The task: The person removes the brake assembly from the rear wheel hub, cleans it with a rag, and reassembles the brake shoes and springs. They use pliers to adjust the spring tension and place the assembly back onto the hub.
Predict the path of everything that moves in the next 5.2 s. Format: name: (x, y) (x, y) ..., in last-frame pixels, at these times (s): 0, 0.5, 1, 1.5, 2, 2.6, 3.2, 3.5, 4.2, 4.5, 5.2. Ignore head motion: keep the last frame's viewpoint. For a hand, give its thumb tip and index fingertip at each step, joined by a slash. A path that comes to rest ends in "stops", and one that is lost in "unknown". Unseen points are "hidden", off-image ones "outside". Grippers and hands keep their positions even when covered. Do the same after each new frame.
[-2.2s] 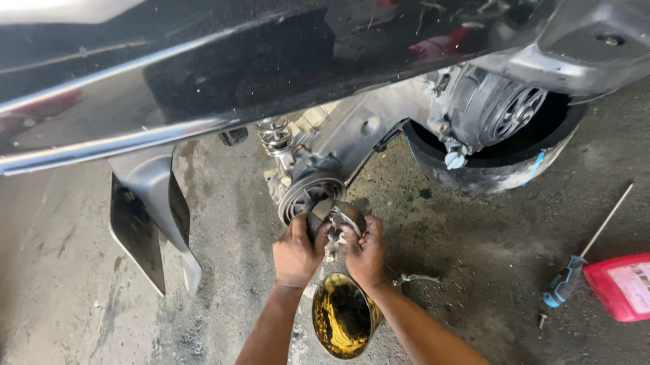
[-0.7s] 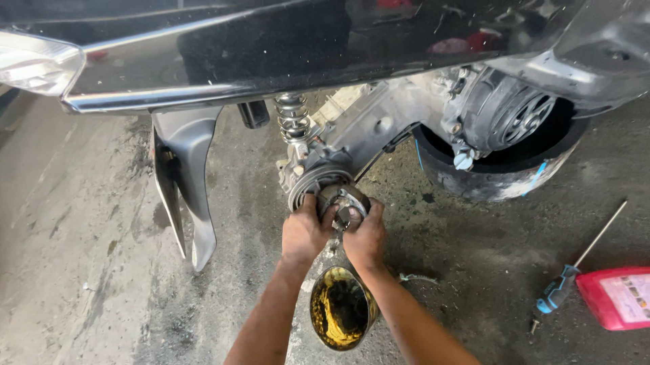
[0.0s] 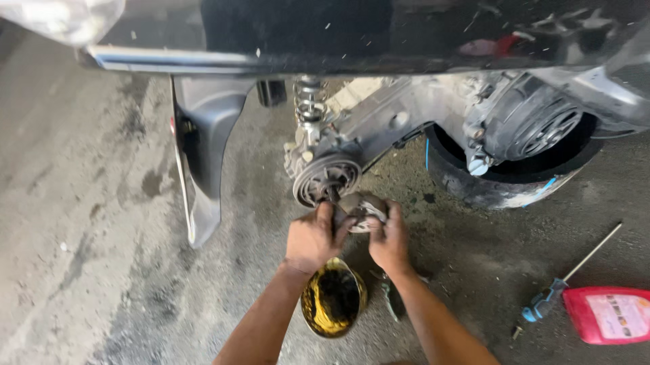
silver brake shoe assembly: (361, 213) (326, 305) (276, 298) (291, 274) (324, 275) (307, 279) (324, 271) (325, 278) (264, 294) (236, 318) (212, 311)
small brake return spring: hidden hidden hidden (322, 284) (319, 304) (316, 306) hidden hidden hidden hidden (435, 218)
left hand: (352, 219)/(332, 211) (319, 295)/(325, 278) (250, 283)/(266, 269) (259, 260)/(278, 245) (293, 255)/(310, 236) (265, 261)/(290, 247) (299, 287)/(305, 252) (306, 296)/(299, 253) (240, 303)/(248, 259) (213, 326)/(222, 290) (182, 327)/(197, 265)
right hand: (367, 214)/(375, 201) (359, 294)/(342, 288) (347, 237)/(345, 234) (339, 308)/(329, 298) (344, 303)/(321, 300) (374, 264)/(366, 226) (371, 272)/(361, 260) (369, 286)/(355, 266) (304, 302)/(294, 282) (295, 298)/(288, 284) (439, 233)/(440, 236)

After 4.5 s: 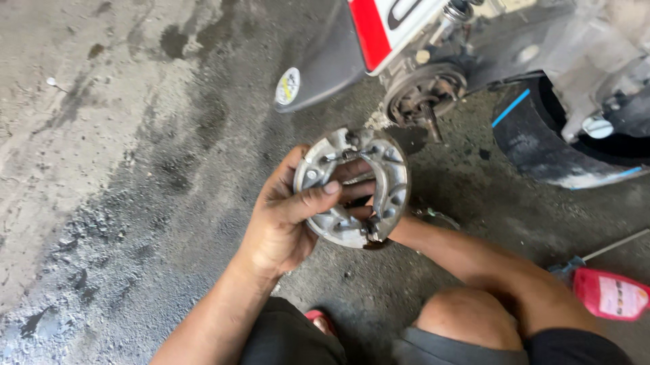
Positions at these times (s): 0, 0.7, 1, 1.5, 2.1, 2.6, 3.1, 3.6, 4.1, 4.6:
silver brake shoe assembly: (351, 188) (335, 171) (355, 172) (412, 160) (435, 175) (443, 203) (442, 215) (416, 197) (408, 189) (412, 190)
small brake return spring: hidden (515, 168) (527, 231) hidden hidden hidden hidden (508, 197) (511, 248) (507, 233)
left hand: (331, 187)/(335, 156) (311, 175)/(320, 119) (335, 180)/(343, 123) (398, 161)/(399, 126) (411, 176)/(427, 126) (414, 204)/(437, 159) (418, 211)/(440, 170) (386, 203)/(402, 162) (391, 197)/(402, 163) (394, 200)/(401, 152)
right hand: (337, 203)/(332, 188) (513, 184)/(510, 187) (532, 230)/(530, 239) (544, 218)/(548, 222) (462, 200)/(444, 190) (459, 220)/(419, 177) (448, 215)/(420, 186) (521, 209)/(517, 210) (509, 259)/(519, 252) (507, 234)/(509, 230)

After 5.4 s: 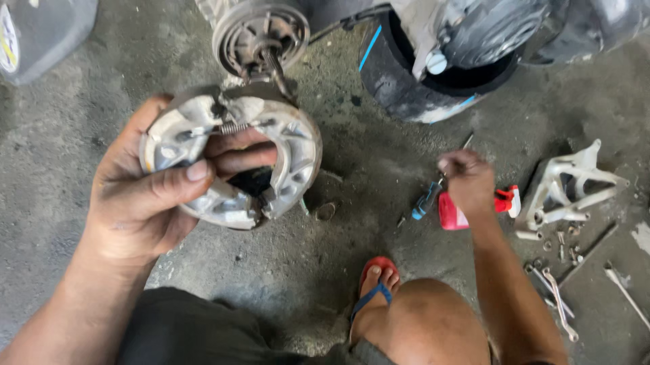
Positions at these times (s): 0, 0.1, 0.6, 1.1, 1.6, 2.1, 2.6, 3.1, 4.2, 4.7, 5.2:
silver brake shoe assembly: (232, 157) (234, 159) (234, 178) (176, 259) (167, 265) (156, 272) stops
small brake return spring: (396, 171) (398, 171) (407, 169) (352, 173) (204, 185) (128, 181) (55, 188) (55, 225) (225, 202) (105, 223) (146, 225)
left hand: (201, 170)/(194, 135) (204, 171)/(196, 132) (207, 182)/(210, 146) (162, 262)/(163, 249) (148, 249)/(126, 225) (107, 206)/(117, 198) (71, 196)/(76, 196) (62, 236)/(66, 231) (217, 206)/(215, 198) (102, 232)/(94, 228) (142, 232)/(138, 228)
right hand: (450, 158)/(450, 154) (454, 156)/(454, 152) (415, 170)/(416, 166) (367, 169)/(364, 163) (211, 161)/(209, 165) (150, 160)/(162, 165) (184, 86)/(184, 75) (228, 131)/(224, 118) (292, 202)/(269, 175) (274, 166)/(255, 132) (305, 177)/(285, 148)

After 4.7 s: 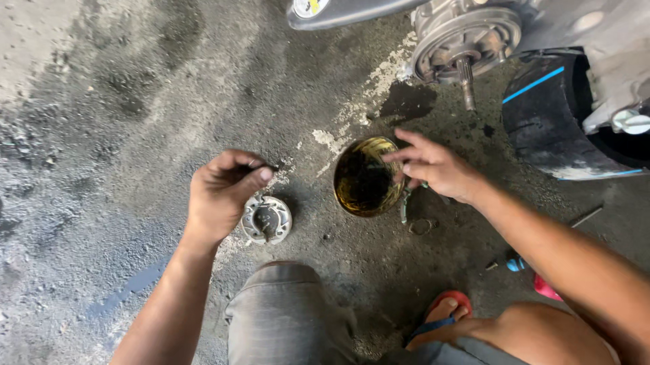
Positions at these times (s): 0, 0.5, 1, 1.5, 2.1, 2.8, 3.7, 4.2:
silver brake shoe assembly: (266, 219) (266, 219) (266, 219) (266, 219) (275, 220) (278, 216) (287, 138) (414, 140)
small brake return spring: (271, 167) (288, 181) (328, 166) (349, 188) (353, 189) hidden hidden hidden
left hand: (266, 174)/(262, 169) (284, 186)/(281, 181) (335, 178)/(329, 168) (310, 202)/(316, 177) (276, 206)/(269, 191) (274, 216)/(264, 194) (282, 115)/(285, 93) (412, 65)/(391, 84)
right hand: (407, 169)/(397, 131) (422, 189)/(414, 155) (368, 188)/(363, 134) (350, 201)/(330, 150) (353, 197)/(342, 169) (282, 219)/(301, 204) (317, 128)/(332, 86) (428, 120)/(464, 74)

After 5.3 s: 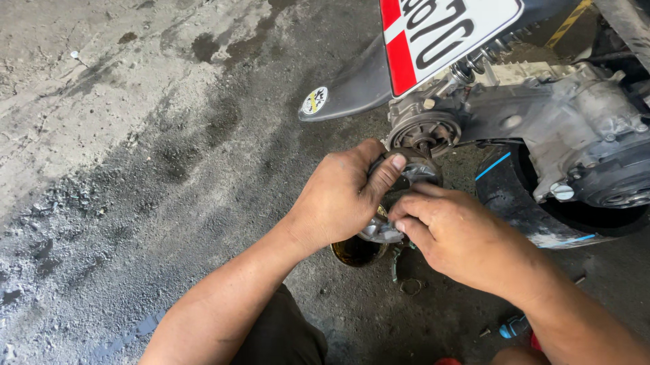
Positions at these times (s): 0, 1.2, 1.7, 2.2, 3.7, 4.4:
silver brake shoe assembly: (396, 197) (383, 162) (380, 158) (384, 166) (416, 179) (407, 180)
small brake return spring: hidden (388, 183) (382, 185) (384, 188) (409, 203) (440, 214)
left hand: (403, 161)/(384, 171) (352, 122)/(364, 136) (352, 122)/(361, 138) (366, 129)/(361, 152) (385, 138)/(391, 158) (381, 127)/(397, 150)
right hand: (400, 223)/(394, 218) (413, 152)/(395, 143) (396, 165)/(389, 147) (391, 181)/(392, 156) (420, 198)/(418, 188) (476, 194)/(495, 143)

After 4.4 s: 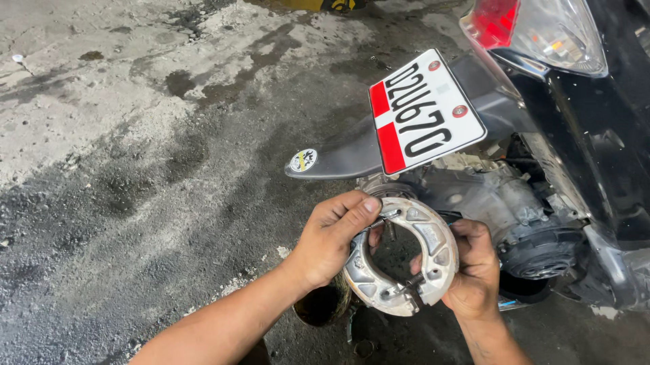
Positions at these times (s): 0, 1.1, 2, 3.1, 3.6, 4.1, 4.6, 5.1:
silver brake shoe assembly: (400, 255) (418, 277) (399, 240) (386, 232) (381, 247) (387, 252) (383, 256) (379, 252)
small brake return spring: (411, 283) (431, 306) (413, 265) hidden (393, 265) (391, 272) hidden hidden
left hand: (372, 203)/(381, 223) (396, 224)/(404, 244) (377, 203)/(384, 214) (382, 205)/(373, 213) (377, 215)/(373, 225) (383, 222)/(374, 232) (389, 229)/(373, 234) (384, 228)/(370, 230)
right hand: (438, 266)/(453, 225) (440, 264)/(402, 261) (447, 251)/(419, 224) (390, 253)/(394, 217) (404, 255)/(393, 233) (402, 270)/(396, 234) (390, 278)/(379, 233) (381, 271)/(380, 235)

